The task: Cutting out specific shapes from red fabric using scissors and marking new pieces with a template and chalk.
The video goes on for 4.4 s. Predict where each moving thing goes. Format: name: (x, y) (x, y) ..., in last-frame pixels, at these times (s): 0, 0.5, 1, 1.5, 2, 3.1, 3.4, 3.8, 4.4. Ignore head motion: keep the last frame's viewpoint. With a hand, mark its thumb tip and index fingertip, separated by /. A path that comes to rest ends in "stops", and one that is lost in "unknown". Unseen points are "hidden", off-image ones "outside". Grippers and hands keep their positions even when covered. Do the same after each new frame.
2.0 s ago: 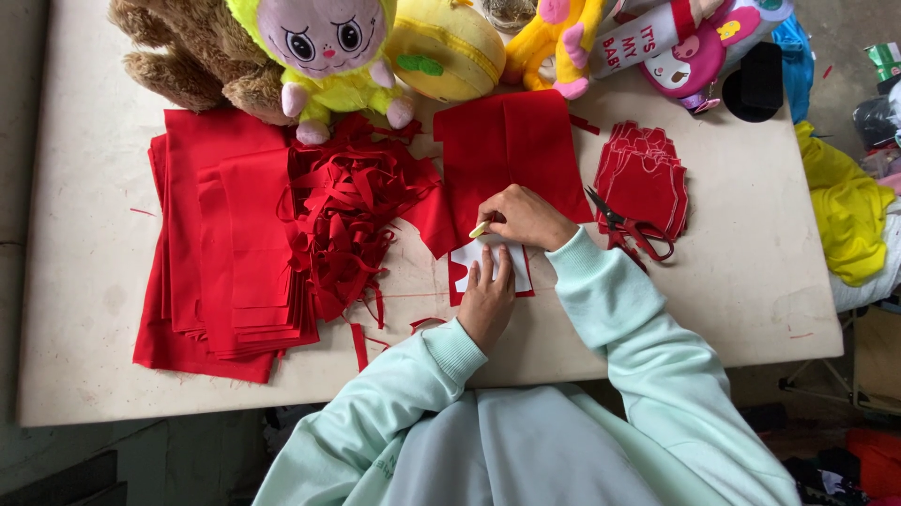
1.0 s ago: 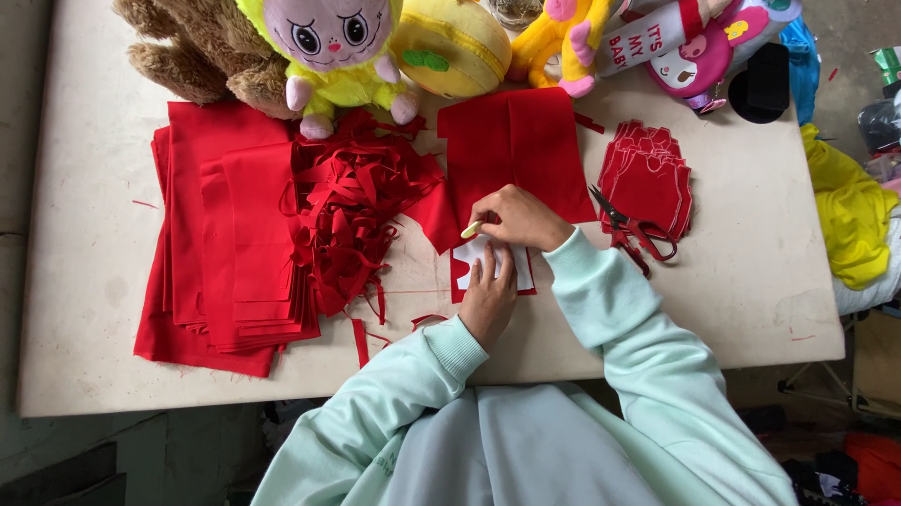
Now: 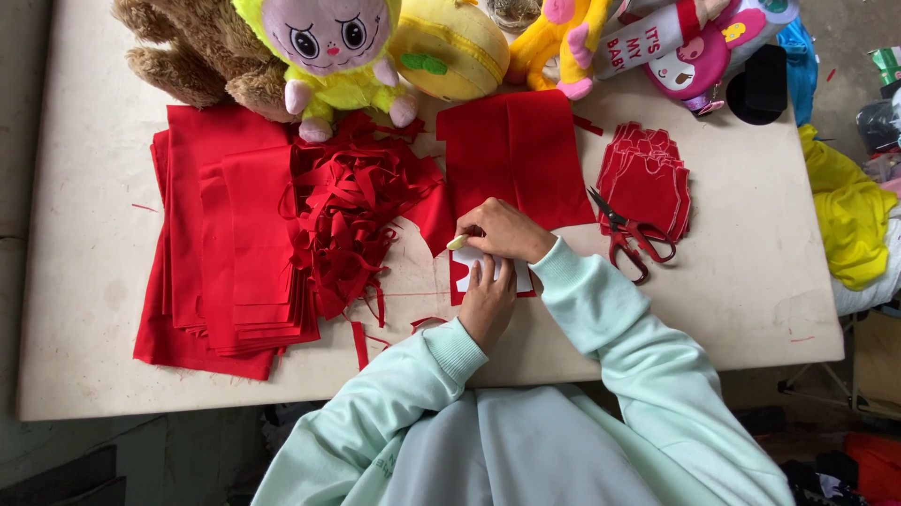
yellow tailor's chalk: (456, 243) (452, 245) (454, 248) (453, 247) (530, 215) (532, 224) (532, 234) (538, 265) (550, 289)
left hand: (501, 292)/(511, 264) (501, 292)/(511, 263) (505, 287)/(512, 261) (504, 293)/(512, 265) (496, 282)/(512, 256) (485, 265)/(502, 250) (484, 256)/(498, 245) (491, 273)/(506, 255) (499, 276)/(510, 256)
right hand: (465, 243)/(464, 243) (460, 246)/(460, 244) (457, 241)/(456, 244) (456, 239)/(457, 243) (536, 221)/(531, 196) (532, 229)/(534, 218) (531, 240)/(535, 230) (537, 269)/(539, 260) (553, 291)/(553, 279)

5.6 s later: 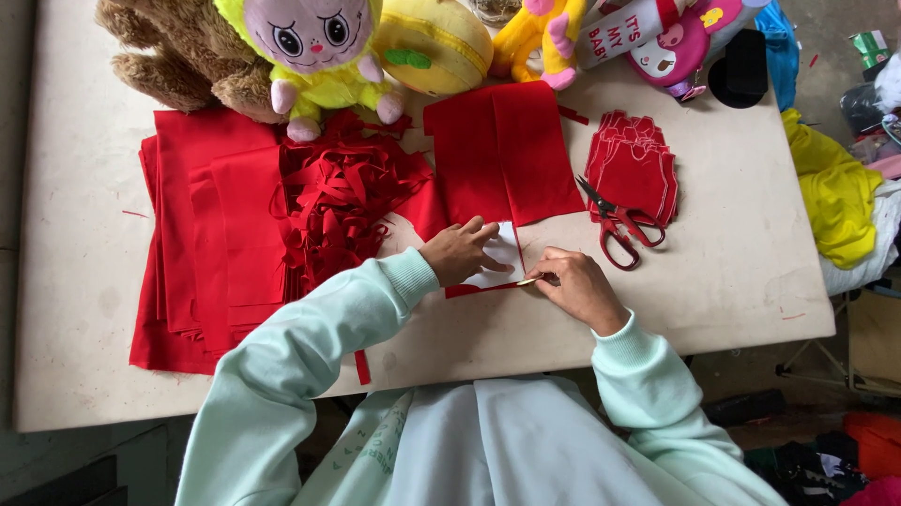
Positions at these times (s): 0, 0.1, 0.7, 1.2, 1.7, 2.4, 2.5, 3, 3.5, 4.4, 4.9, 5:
yellow tailor's chalk: (528, 281) (527, 282) (526, 279) (491, 284) (493, 282) (482, 283) (478, 282) (451, 282) (483, 285) (458, 278) (456, 281) (450, 285)
left hand: (481, 265)/(508, 270) (481, 267)/(507, 271) (479, 267)/(503, 262) (479, 269)/(500, 262) (476, 271)/(499, 255) stops
right hand: (537, 284)/(531, 281) (538, 284)/(532, 281) (532, 286)/(527, 280) (497, 287)/(493, 284) (501, 287)/(496, 281) (481, 287)/(484, 288) (476, 289)/(481, 288) (456, 284)/(458, 287) (486, 291)/(485, 287) (463, 283)/(463, 281) (461, 288)/(461, 284) (454, 290)/(452, 285)

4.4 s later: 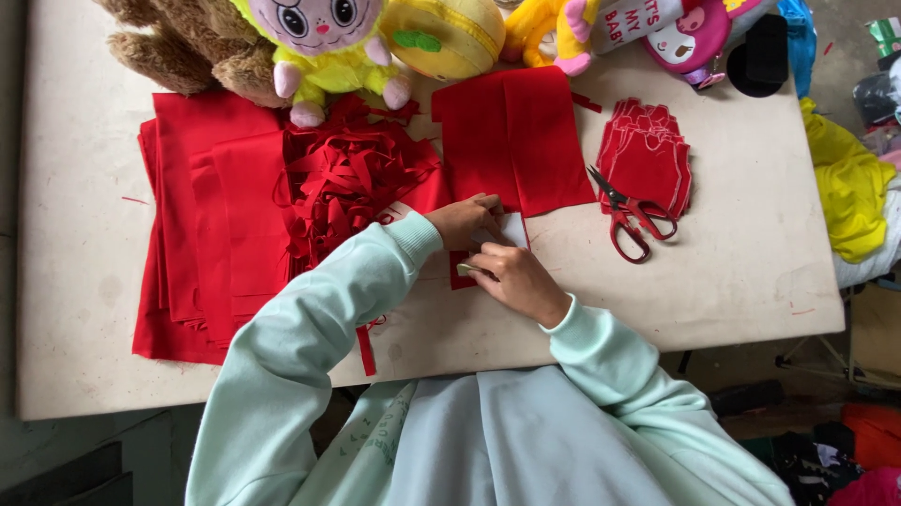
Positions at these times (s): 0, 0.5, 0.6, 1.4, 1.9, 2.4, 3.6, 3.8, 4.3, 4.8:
yellow tailor's chalk: (466, 268) (464, 271) (457, 275) (541, 229) (448, 237) (461, 267) (457, 267) (446, 256) (452, 258) (458, 256)
left hand: (485, 252)/(507, 241) (485, 252)/(509, 242) (485, 252)/(509, 244) (506, 285)/(511, 250) (547, 317)/(516, 259) stops
right hand: (471, 273)/(471, 272) (469, 278)/(469, 274) (462, 281)/(459, 275) (543, 234)/(543, 224) (451, 237)/(453, 232) (462, 261)/(458, 266) (461, 260)/(458, 264) (457, 249)/(455, 251) (462, 256)/(460, 255) (465, 253)/(466, 253)

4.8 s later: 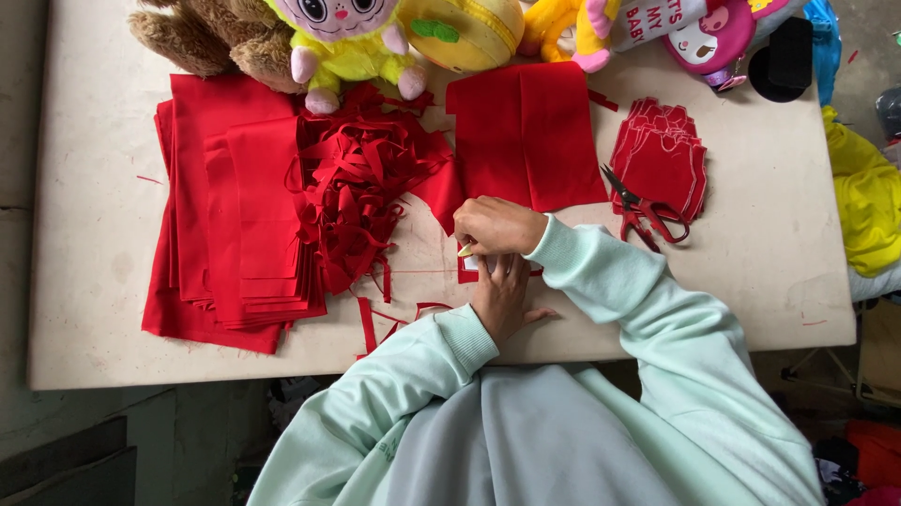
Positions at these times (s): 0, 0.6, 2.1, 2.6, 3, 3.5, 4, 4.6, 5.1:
yellow tailor's chalk: (465, 250) (466, 252) (469, 234) (471, 232) (467, 239) (493, 213) (507, 235) (486, 237) (480, 247)
white paper template: (491, 260) (491, 260) (491, 260) (491, 260) (491, 260) (499, 241) (415, 209) (415, 201) (415, 200)
left hand: (554, 310)/(525, 253) (554, 316)/(524, 251) (552, 313)/(524, 259) (552, 312)/(524, 256) (553, 312)/(525, 254) (546, 309)/(518, 244) (457, 250)/(418, 198) (472, 268)/(451, 206) (471, 266)/(451, 205)
right hand: (473, 247)/(473, 247) (476, 248)/(472, 250) (477, 240)/(480, 241) (479, 239)/(479, 235) (475, 246)/(475, 244) (501, 215)/(496, 209) (512, 238)/(511, 226) (485, 244)/(486, 233) (480, 251)/(482, 242)

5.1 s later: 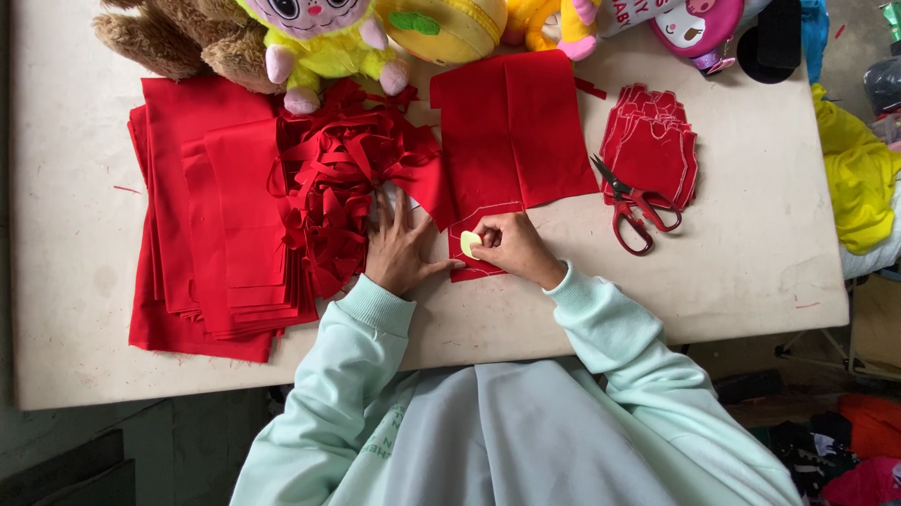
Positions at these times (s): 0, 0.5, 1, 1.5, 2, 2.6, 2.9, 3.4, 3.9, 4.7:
yellow tailor's chalk: (470, 245) (470, 246) (554, 257) stops
white paper template: (396, 208) (395, 207) (405, 217) (416, 202) (434, 179) stops
red-handled scissors: (628, 195) (628, 195) (628, 195) (630, 205) (622, 208) (586, 224) (585, 212) (592, 213) (594, 221) (564, 254)
bunch of red fabric scraps: (343, 177) (343, 177) (343, 177) (343, 177) (343, 177) (343, 177) (345, 182) (339, 167) (339, 182) (337, 201)
left hand: (461, 265)/(439, 203) (462, 267)/(438, 204) (427, 229)/(418, 209) (439, 208)/(423, 197) (473, 227)/(454, 181) (450, 231)/(444, 213) (426, 237)/(391, 209) (365, 170)/(357, 183) (350, 148)/(318, 134) (512, 275)/(519, 245)
right hand: (470, 249)/(472, 239) (471, 250)/(469, 239) (574, 243)/(576, 226) (625, 238)/(645, 208) (629, 231)/(641, 206) (600, 245)/(599, 219) (594, 235)/(593, 208) (598, 237)/(599, 209) (603, 248)/(603, 219) (575, 238)/(551, 289)

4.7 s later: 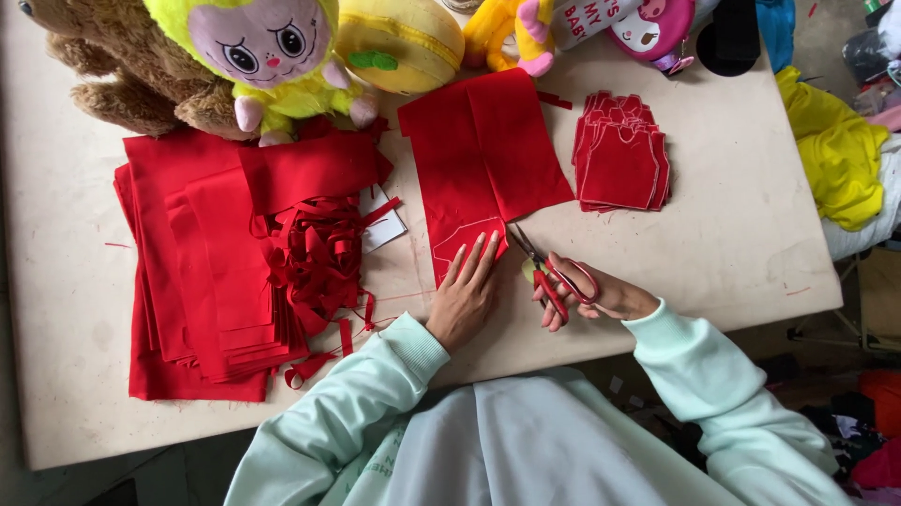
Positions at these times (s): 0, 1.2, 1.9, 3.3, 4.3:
red-handled scissors: (542, 266) (524, 253) (522, 252) (546, 200) (545, 203)
left hand: (497, 289)/(501, 259) (497, 285)/(508, 263) (494, 285)/(507, 264) (490, 288)/(500, 268) (442, 235)/(429, 204)
right hand: (552, 248)/(537, 300) (524, 231)/(512, 275) (529, 231)/(513, 278) (549, 209)/(562, 209) (552, 212)/(563, 212)

